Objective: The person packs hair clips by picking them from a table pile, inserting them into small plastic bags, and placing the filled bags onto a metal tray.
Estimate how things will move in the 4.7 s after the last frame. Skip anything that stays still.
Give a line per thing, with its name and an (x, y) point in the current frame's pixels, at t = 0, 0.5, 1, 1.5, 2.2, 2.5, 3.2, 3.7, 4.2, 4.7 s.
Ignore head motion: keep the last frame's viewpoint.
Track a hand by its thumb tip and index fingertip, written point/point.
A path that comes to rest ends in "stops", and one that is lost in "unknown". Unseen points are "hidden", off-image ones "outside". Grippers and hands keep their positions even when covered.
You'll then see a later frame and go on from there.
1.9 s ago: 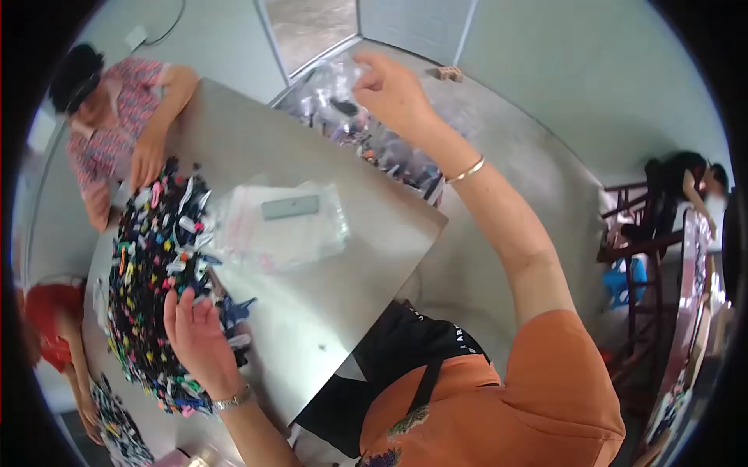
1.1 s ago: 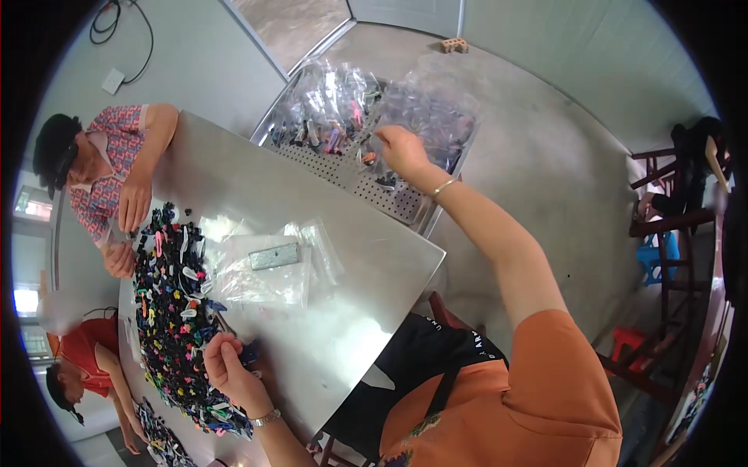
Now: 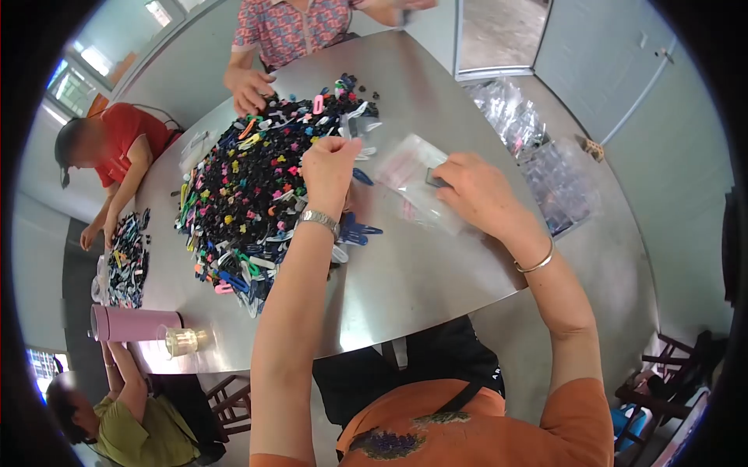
flat gray metal weight: (438, 180) (453, 184) stops
small clear plastic bag: (360, 126) (329, 146) (303, 186) (302, 215) (296, 217) (298, 223) (296, 220) (261, 212) (269, 217) (272, 216)
pink mini claw clip: hidden hidden hidden hidden hidden hidden hidden (336, 175) (326, 190) (322, 176)
left hand: (359, 143)/(353, 150) (325, 185)/(329, 174) (300, 219)/(303, 197) (274, 188)/(287, 174) (267, 196)/(281, 176) (274, 200)/(286, 176) (264, 199)/(271, 192) (225, 196)/(231, 188) (233, 200)/(238, 190) (231, 204)/(242, 193)
right hand: (446, 194)/(442, 179) (330, 183)/(334, 161) (331, 190)/(327, 187) (320, 218)/(310, 217) (311, 225)/(307, 225) (317, 218)/(311, 217) (321, 207)/(314, 197) (349, 168)/(343, 166) (330, 192)/(325, 182) (326, 183)/(321, 174)

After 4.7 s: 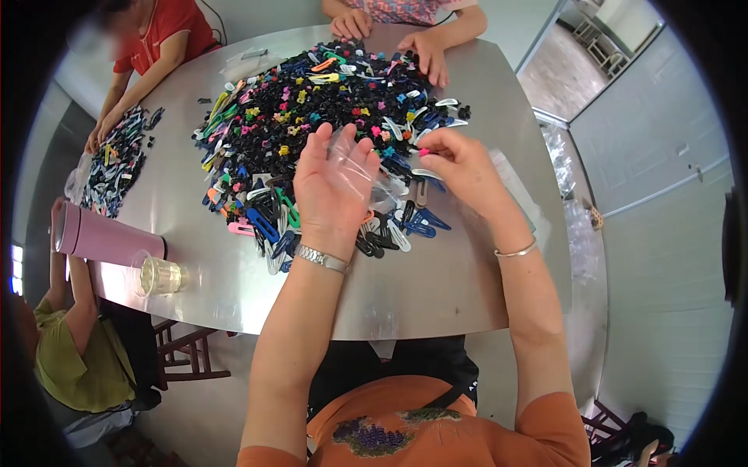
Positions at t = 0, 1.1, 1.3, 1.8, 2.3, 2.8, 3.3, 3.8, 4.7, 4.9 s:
small clear plastic bag: (355, 169) (344, 166) (343, 167) (353, 166) (360, 168) (340, 158) (351, 168) (361, 173) (317, 159) (337, 163)
pink mini claw clip: (423, 152) (373, 193) (370, 199) (381, 173) (371, 174) (309, 148) (326, 155) (340, 161) (284, 145) (305, 146)
white snap hair clip: (425, 173) hidden hidden (374, 183) (381, 182) (328, 153) (347, 163) (362, 167) (312, 158) (333, 161)
left hand: (312, 134)/(328, 128) (292, 143)/(323, 135) (289, 146)/(321, 137) (300, 145)/(332, 138) (308, 148)/(343, 140) (283, 146)/(307, 132) (299, 143)/(325, 134) (308, 147)/(337, 138) (262, 142)/(284, 125) (281, 140)/(306, 125)
right hand: (425, 160)/(422, 149) (382, 199)/(379, 186) (382, 206)/(374, 192) (387, 179)/(391, 166) (388, 191)/(382, 165) (420, 170)/(413, 156) (424, 160)/(422, 152) (398, 187)/(400, 176) (391, 148)/(379, 135) (407, 157)/(408, 148)

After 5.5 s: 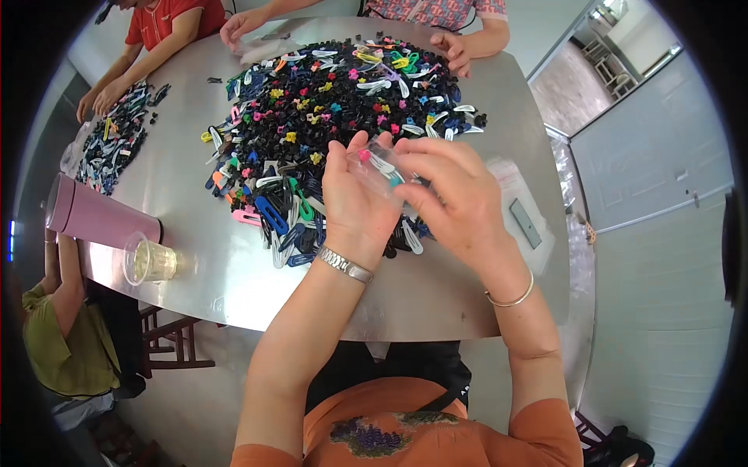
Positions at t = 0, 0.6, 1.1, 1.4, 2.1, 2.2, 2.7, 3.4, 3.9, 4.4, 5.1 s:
small clear plastic bag: (381, 170) (377, 167) (367, 159) (363, 160) (377, 169) (378, 169) (381, 166) (449, 157) (479, 136) (610, 250) hidden
pink mini claw clip: (365, 154) (360, 152) (340, 144) (328, 142) (346, 150) (346, 150) (358, 155) (409, 160) (456, 167) hidden hidden
white snap hair clip: (383, 167) (382, 166) (369, 158) (348, 158) (365, 168) (365, 167) (378, 171) (432, 171) hidden hidden hidden
teal mini claw clip: (395, 181) (387, 171) (355, 156) (334, 151) (354, 159) (355, 158) (367, 163) (414, 170) (456, 178) hidden hidden
black mini claw clip: hidden hidden (452, 206) (452, 206) (429, 181) (430, 182) (406, 180) hidden hidden hidden hidden
left hand: (331, 140)/(364, 135) (328, 139)/(361, 131) (308, 141)/(340, 126) (310, 134)/(339, 122) (331, 134)/(356, 126) (331, 133)/(356, 126) (338, 141)/(366, 136) (405, 149)/(413, 143) (402, 151)/(407, 132) (466, 232)/(478, 205) (468, 231)/(479, 209)
right hand: (410, 176)/(410, 163) (413, 192)/(414, 181) (455, 154)/(459, 135) (458, 185)/(459, 174) (436, 188)/(435, 183) (436, 188)/(437, 183) (413, 190)/(414, 171) (484, 150)/(483, 127) (489, 149)/(481, 130) (614, 256)/(616, 249) (573, 248)/(576, 244)

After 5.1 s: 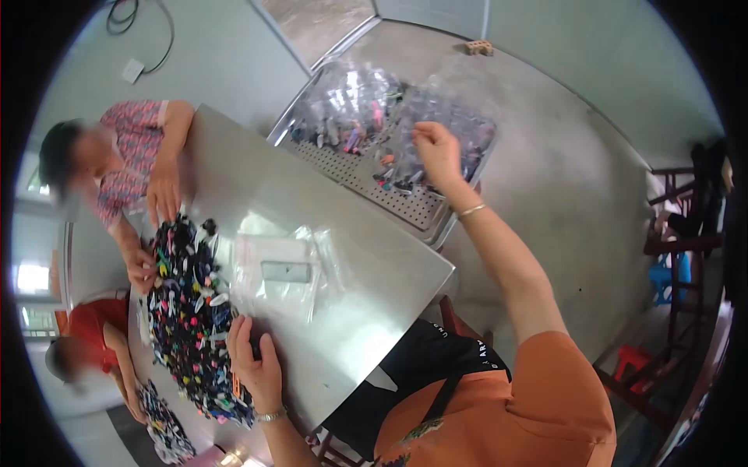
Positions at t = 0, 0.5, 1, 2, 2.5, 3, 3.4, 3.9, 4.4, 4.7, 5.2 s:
flat gray metal weight: (286, 272) (277, 272) (262, 259) (256, 303) stops
small clear plastic bag: hidden hidden (229, 297) (175, 352) (177, 361) (188, 376) (198, 376) stops
left hand: (260, 337)/(246, 319) (235, 329)/(227, 318) (227, 311)/(226, 308) (181, 360)/(186, 354) (179, 368)/(184, 360) (171, 388)/(170, 358) (173, 380)/(174, 353) (175, 376)/(175, 368) (176, 384)/(169, 374) stops
right hand: (417, 136)/(415, 127) (279, 281)/(266, 266) (270, 274)/(261, 252) (198, 354)/(194, 341) (197, 360)/(196, 354) (212, 373)/(191, 377) (229, 381)/(197, 380) (208, 383)/(192, 380) (241, 355)/(235, 348) (241, 353)/(235, 351) (243, 346)/(238, 343)

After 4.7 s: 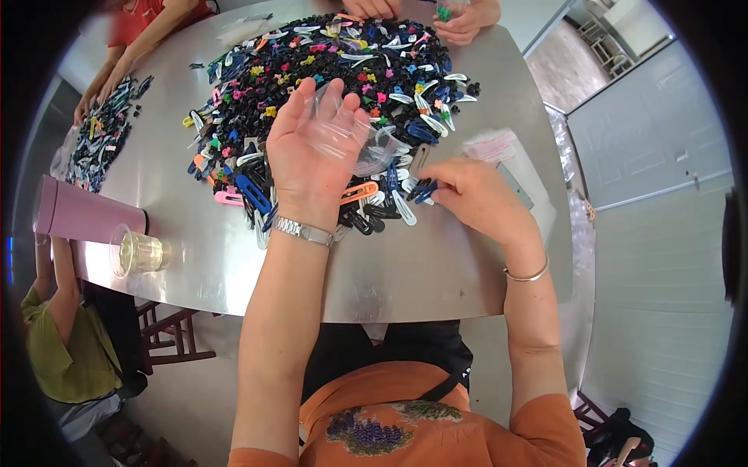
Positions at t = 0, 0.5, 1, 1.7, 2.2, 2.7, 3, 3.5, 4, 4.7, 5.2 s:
small clear plastic bag: (345, 132) (353, 134) (360, 130) (365, 131) (327, 123) (348, 130) (343, 128) (344, 126) (351, 125) (345, 130) (346, 128)
navy blue snap hair clips: (425, 187) (425, 186) (436, 154) (365, 132) (294, 117) (314, 123) (308, 122) (309, 123) (331, 119) (314, 122) (312, 121)
black mini claw clip: hidden hidden hidden hidden (417, 139) (404, 135) (414, 138) (399, 143) (381, 125) hidden hidden
left hand: (297, 92)/(311, 82) (306, 93)/(318, 83) (305, 91)/(324, 84) (295, 101)/(324, 94) (268, 100)/(294, 84) (291, 100)/(317, 87) (283, 101)/(309, 87) (282, 99)/(311, 87) (302, 102)/(328, 93) (283, 103)/(311, 89) (282, 101)/(312, 86)
right hand: (439, 188)/(431, 178) (444, 186)/(441, 177) (436, 170)/(434, 158) (409, 102)/(403, 93) (427, 145)/(416, 132) (410, 140)/(407, 132) (417, 142)/(413, 132) (408, 147)/(406, 130) (389, 138)/(389, 122) (414, 143)/(407, 132) (416, 131)/(414, 123)

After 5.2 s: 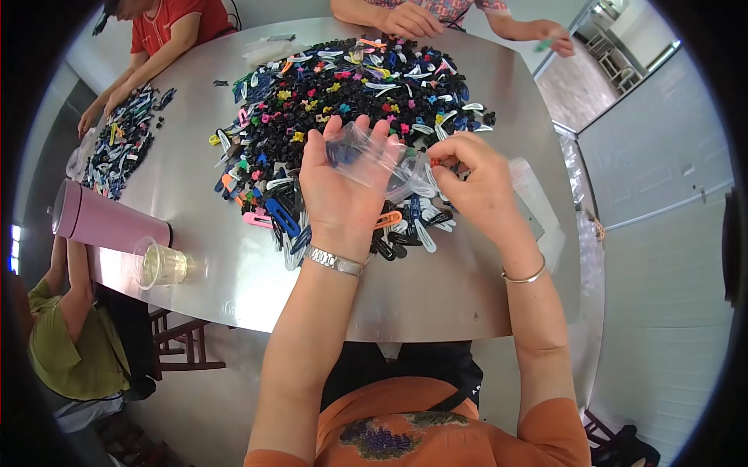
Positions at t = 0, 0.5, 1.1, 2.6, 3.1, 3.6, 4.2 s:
flat gray metal weight: (529, 221) (529, 221) (529, 221) (529, 221) (529, 221) (524, 211) (561, 207)
small clear plastic bag: (374, 161) (390, 163) (452, 162) (542, 246) hidden hidden hidden
navy blue snap hair clips: (342, 153) (366, 159) (423, 174) hidden hidden hidden hidden
red mini claw clip: (435, 161) (412, 161) (442, 174) hidden hidden hidden hidden
left hand: (314, 132)/(343, 119) (337, 135)/(363, 127) (417, 153)/(432, 149) (480, 235)/(482, 207) (478, 235)/(485, 206) (498, 205)/(504, 191) (507, 168)/(499, 168)
right hand: (439, 166)/(437, 158) (421, 170)/(427, 139) (492, 131)/(498, 106) (542, 249)/(539, 249) (578, 260)/(580, 258) (537, 231)/(536, 214) (567, 228)/(569, 209)

